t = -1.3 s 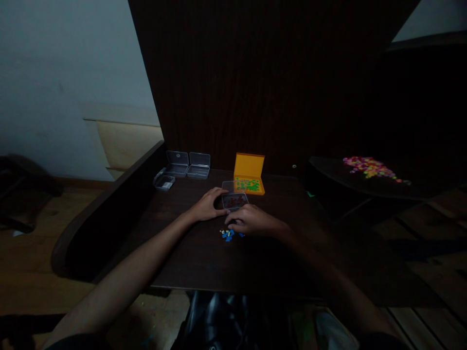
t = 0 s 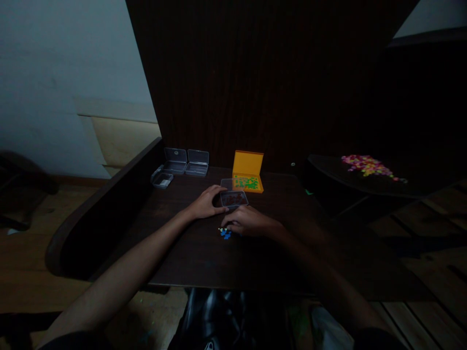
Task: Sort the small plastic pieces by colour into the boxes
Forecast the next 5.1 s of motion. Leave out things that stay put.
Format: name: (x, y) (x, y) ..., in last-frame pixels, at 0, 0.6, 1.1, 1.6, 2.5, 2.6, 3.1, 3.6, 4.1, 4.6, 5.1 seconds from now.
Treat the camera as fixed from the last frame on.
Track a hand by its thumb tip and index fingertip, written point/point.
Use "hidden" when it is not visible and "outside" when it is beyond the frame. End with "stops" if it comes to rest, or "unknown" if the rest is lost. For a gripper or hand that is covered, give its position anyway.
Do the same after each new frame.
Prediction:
right hand: (230, 228)/(221, 229) (236, 221)/(226, 220) (235, 223)/(225, 220) (236, 224)/(228, 220) (235, 223)/(228, 220) (235, 223)/(227, 221) (234, 223)/(231, 222) stops

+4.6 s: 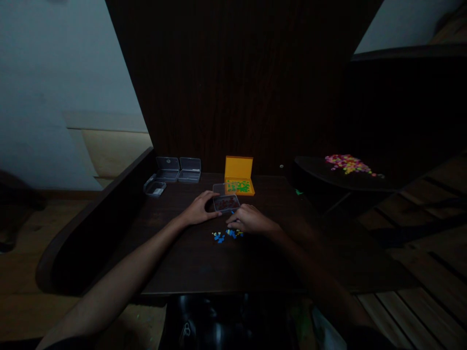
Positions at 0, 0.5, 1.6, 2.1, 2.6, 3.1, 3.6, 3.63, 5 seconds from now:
small dark brown plastic piece: (228, 224) (227, 223) (228, 201) (229, 202) (228, 205) hidden hidden hidden hidden
right hand: (230, 227)/(225, 225) (229, 227)/(228, 225) (229, 206)/(226, 206) (233, 204)/(227, 206) (236, 206)/(225, 209) (238, 205)/(226, 207) (229, 218)/(220, 217) (228, 222)/(219, 221) (226, 223)/(222, 224)

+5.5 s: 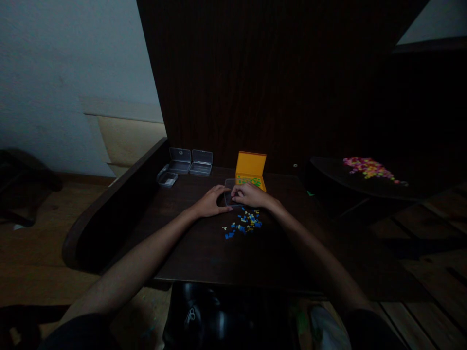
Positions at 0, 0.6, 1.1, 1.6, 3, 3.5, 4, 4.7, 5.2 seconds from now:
small dark brown plastic piece: hidden hidden hidden hidden hidden (224, 227) (240, 199) (231, 195) (231, 197)
right hand: (234, 200)/(232, 197) (232, 198)/(230, 198) (230, 200)/(229, 199) (230, 199)/(228, 199) (229, 229)/(225, 227) (228, 228)/(224, 228) (240, 202)/(239, 202) (231, 196)/(229, 195) (234, 198)/(230, 198)

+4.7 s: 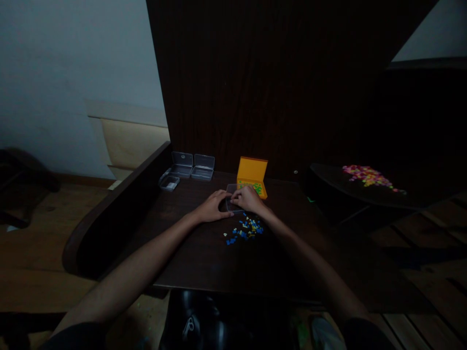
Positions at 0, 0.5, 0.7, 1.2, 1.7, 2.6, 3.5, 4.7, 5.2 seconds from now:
right hand: (232, 201)/(231, 200) (235, 203)/(232, 203) (235, 204)/(232, 203) (234, 201)/(230, 201) (233, 203)/(230, 202) (232, 203)/(227, 201) (236, 200)/(232, 200) (234, 208)/(232, 210) (232, 204)/(230, 204)

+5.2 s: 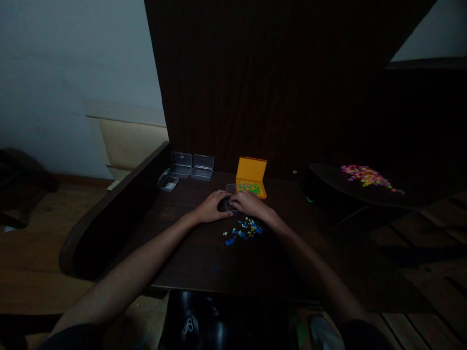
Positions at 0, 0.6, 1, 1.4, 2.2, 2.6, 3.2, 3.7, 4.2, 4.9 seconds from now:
small dark brown plastic piece: hidden hidden hidden (221, 238) (234, 202) (232, 202) (232, 200) (232, 201) hidden hidden
right hand: (232, 204)/(230, 205) (228, 236)/(222, 232) (223, 244)/(220, 240) (223, 242)/(221, 237) (234, 204)/(234, 206) (234, 204)/(232, 206) (235, 202)/(232, 203) (236, 204)/(230, 204) (229, 237)/(224, 236) (225, 246)/(222, 241)

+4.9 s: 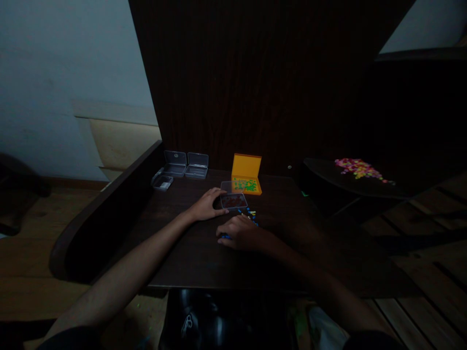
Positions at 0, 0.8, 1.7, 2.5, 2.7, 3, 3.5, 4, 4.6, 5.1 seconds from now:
small dark brown plastic piece: hidden hidden hidden (215, 234) (216, 232) (224, 217) (240, 200) stops
right hand: (221, 243)/(219, 238) (222, 241)/(218, 237) (218, 238)/(216, 234) (217, 238)/(216, 234) (218, 235)/(217, 231) (226, 218)/(225, 218) (242, 201)/(241, 203) stops

